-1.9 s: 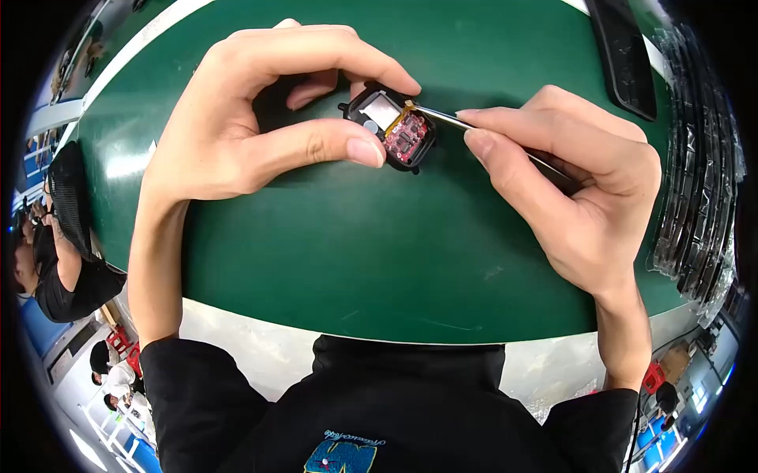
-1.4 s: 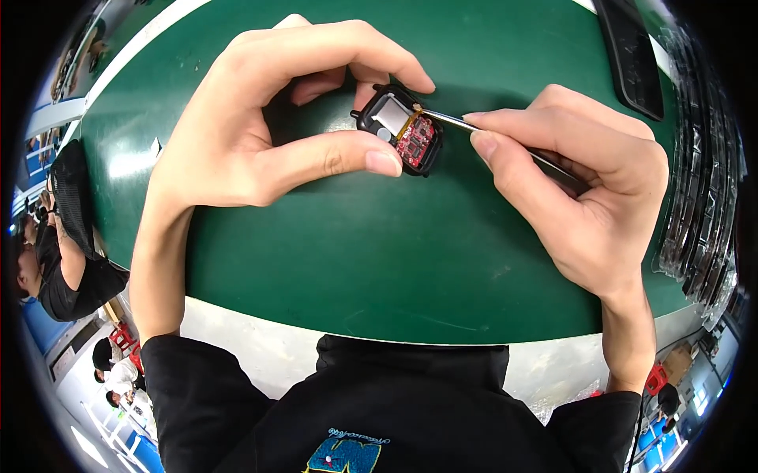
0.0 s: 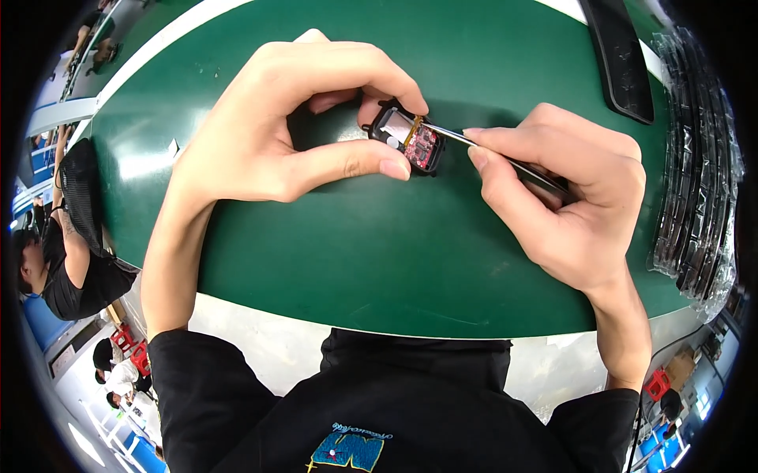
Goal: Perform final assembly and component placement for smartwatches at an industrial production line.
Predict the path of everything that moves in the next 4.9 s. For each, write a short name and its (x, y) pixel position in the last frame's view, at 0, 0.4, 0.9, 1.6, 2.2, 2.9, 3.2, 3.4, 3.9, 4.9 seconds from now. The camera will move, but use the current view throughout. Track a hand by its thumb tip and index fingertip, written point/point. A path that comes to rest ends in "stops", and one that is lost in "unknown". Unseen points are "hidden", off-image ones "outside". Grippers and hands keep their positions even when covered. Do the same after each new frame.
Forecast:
metal tweezers: (500, 160) (517, 122) (498, 132) (529, 173) hidden (701, 252) (546, 106) (523, 104) (522, 144) (519, 145)
open black smartwatch case with red circuit board: (406, 137) (427, 124) (463, 137) (496, 160) hidden hidden hidden hidden hidden hidden
open black smartwatch case with red circuit board: hidden hidden outside outside outside (432, 86) (430, 91) (431, 92) (440, 134) (443, 123)
left hand: (382, 184)/(405, 107) (406, 166)/(438, 95) (333, 381)/(262, 158) unknown
right hand: (496, 153)/(477, 135) (499, 129)/(499, 94) (463, 163)/(477, 108) (497, 197)/(527, 133) unknown

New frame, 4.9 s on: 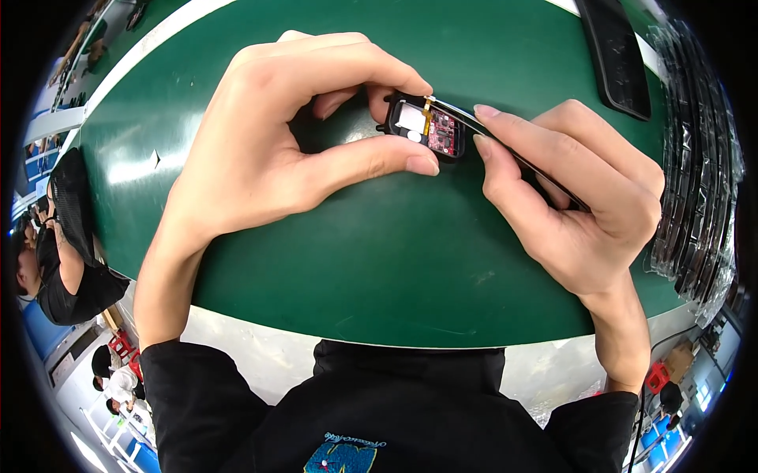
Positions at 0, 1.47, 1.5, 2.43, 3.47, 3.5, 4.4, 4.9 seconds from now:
metal tweezers: (509, 148) (528, 124) (526, 117) hidden (703, 325) (701, 321) (503, 143) (512, 142)
open black smartwatch case with red circuit board: (426, 125) (416, 139) (414, 136) (734, 282) hidden hidden hidden hidden
open black smartwatch case with red circuit board: hidden hidden hidden hidden (410, 96) (410, 96) (413, 132) (413, 127)
left hand: (394, 174)/(414, 90) (385, 187)/(420, 104) (386, 184)/(423, 103) outside (399, 163)/(458, 49) (411, 171)/(470, 47) (387, 177)/(416, 98) (388, 179)/(404, 86)
right hand: (501, 144)/(490, 108) (520, 139)/(507, 108) (525, 129)/(512, 97) unknown

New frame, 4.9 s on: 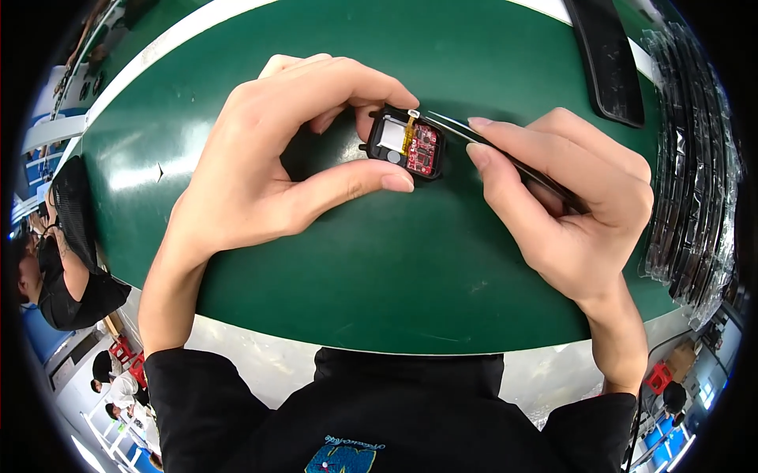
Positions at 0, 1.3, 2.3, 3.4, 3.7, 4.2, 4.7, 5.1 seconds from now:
metal tweezers: (503, 155) (484, 163) (464, 158) (718, 296) (709, 336) (573, 193) (513, 172) (505, 176)
open black smartwatch case with red circuit board: (406, 143) (394, 158) (419, 167) (726, 283) (728, 290) stops
open black smartwatch case with red circuit board: hidden hidden (55, 110) (127, 48) (200, 34) (413, 134) (422, 155) (420, 167)
left hand: (383, 192)/(398, 101) (378, 219)/(389, 124) (368, 189)/(445, 98) (136, 40)/(132, 32) (208, 49)/(209, 10) (399, 189)/(434, 65) (401, 203)/(425, 124) (401, 214)/(422, 126)
right hand: (495, 154)/(485, 127) (474, 164)/(461, 144) (431, 198)/(447, 134) (713, 278)/(724, 276) (709, 317)/(713, 306) (563, 198)/(556, 165) (505, 170)/(498, 152) (497, 178)/(487, 160)

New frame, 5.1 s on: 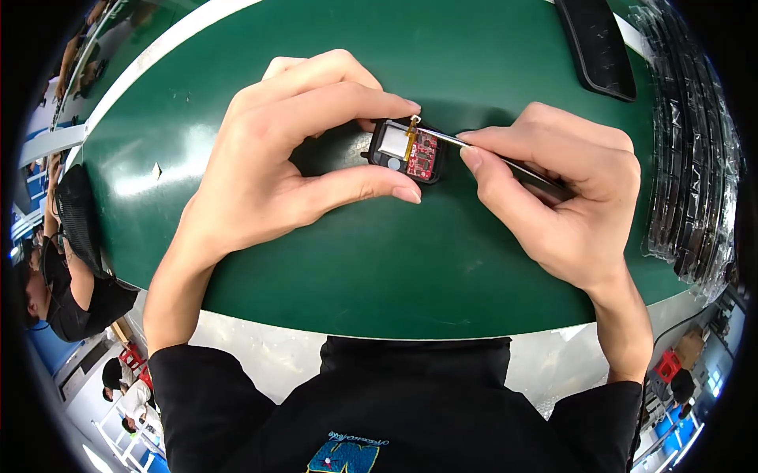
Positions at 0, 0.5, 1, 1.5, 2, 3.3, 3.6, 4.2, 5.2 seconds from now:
metal tweezers: (491, 155) (497, 153) (485, 156) (487, 159) (482, 166) (477, 158) (691, 269) (722, 285) (524, 138)
open black smartwatch case with red circuit board: (406, 151) (404, 148) (406, 146) (394, 159) (396, 162) (442, 168) (674, 255) (719, 253) hidden
open black smartwatch case with red circuit board: hidden hidden hidden hidden hidden hidden (101, 38) (147, 8) (389, 243)
left hand: (391, 199)/(406, 111) (389, 201)/(407, 101) (389, 197)/(397, 106) (374, 231)/(386, 114) (380, 224)/(395, 126) (376, 170)/(432, 72) (166, 16)/(150, 7) (159, 11)/(155, 0) (388, 178)/(410, 92)
right hand: (484, 157)/(472, 140) (492, 153)/(480, 125) (482, 155)/(468, 124) (476, 164)/(464, 141) (473, 168)/(460, 150) (451, 199)/(464, 142) (647, 288)/(705, 244) (713, 257)/(727, 254) (516, 147)/(508, 121)

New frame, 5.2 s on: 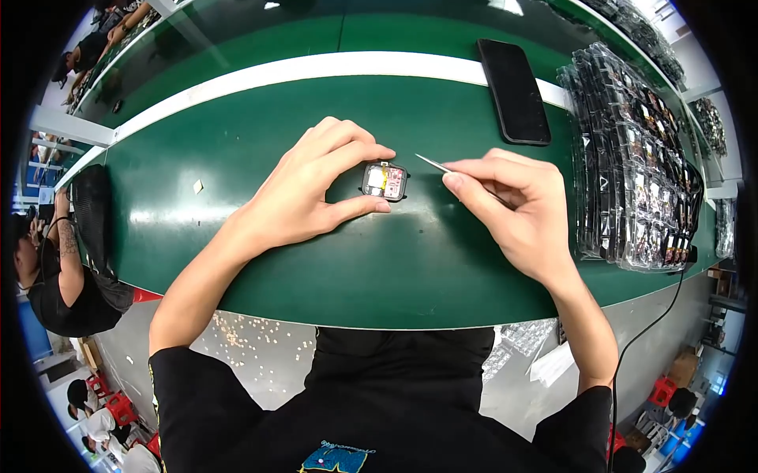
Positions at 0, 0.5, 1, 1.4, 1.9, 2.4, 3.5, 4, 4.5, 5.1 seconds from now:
metal tweezers: (459, 177) (448, 189) (440, 195) (440, 189) (431, 190) (437, 195) (438, 202) (459, 179) (445, 169) (448, 175)
open black smartwatch case with red circuit board: (384, 182) (385, 185) (385, 184) (387, 184) (385, 184) (379, 190) (382, 196) (383, 193) (432, 151) (671, 210)
left hand: (374, 212)/(392, 154) (368, 227)/(386, 168) (368, 227)/(378, 168) (365, 222)/(374, 166) (366, 220)/(370, 164) (362, 234)/(372, 169) (370, 233)/(378, 179) (367, 228)/(391, 173) (407, 193)/(419, 118) (659, 216)/(671, 196)
right hand: (454, 183)/(449, 168) (444, 191)/(439, 179) (439, 197)/(428, 184) (437, 194)/(428, 178) (433, 192)/(421, 172) (432, 199)/(420, 185) (434, 202)/(421, 187) (452, 182)/(449, 169) (435, 170)/(429, 160) (434, 174)/(433, 172)

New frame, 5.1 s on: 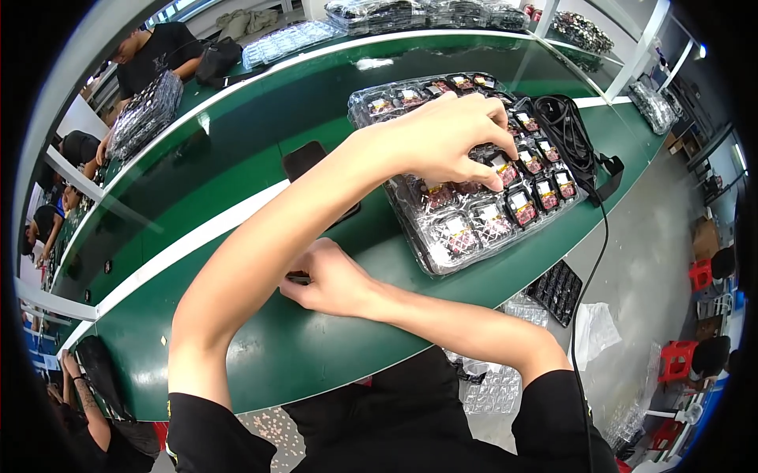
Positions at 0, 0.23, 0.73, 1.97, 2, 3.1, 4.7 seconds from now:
metal tweezers: (298, 278) (288, 280) (308, 273) (299, 258) (298, 259) (297, 288) (295, 292)
open black smartwatch case with red circuit board: (108, 266) (108, 266) (116, 259) (244, 287) (244, 287) (271, 303) (267, 302)
left hand: (497, 187)/(508, 155) (425, 153)/(452, 126) (135, 236)/(131, 228) (258, 305)/(244, 258) (258, 305)/(240, 257) (270, 326)/(264, 287) (265, 325)/(259, 290)
right hand: (286, 283)/(289, 280) (286, 284)/(287, 279) (296, 281)/(292, 272) (297, 263)/(293, 257) (297, 263)/(293, 257) (294, 289)/(285, 284) (296, 292)/(280, 285)

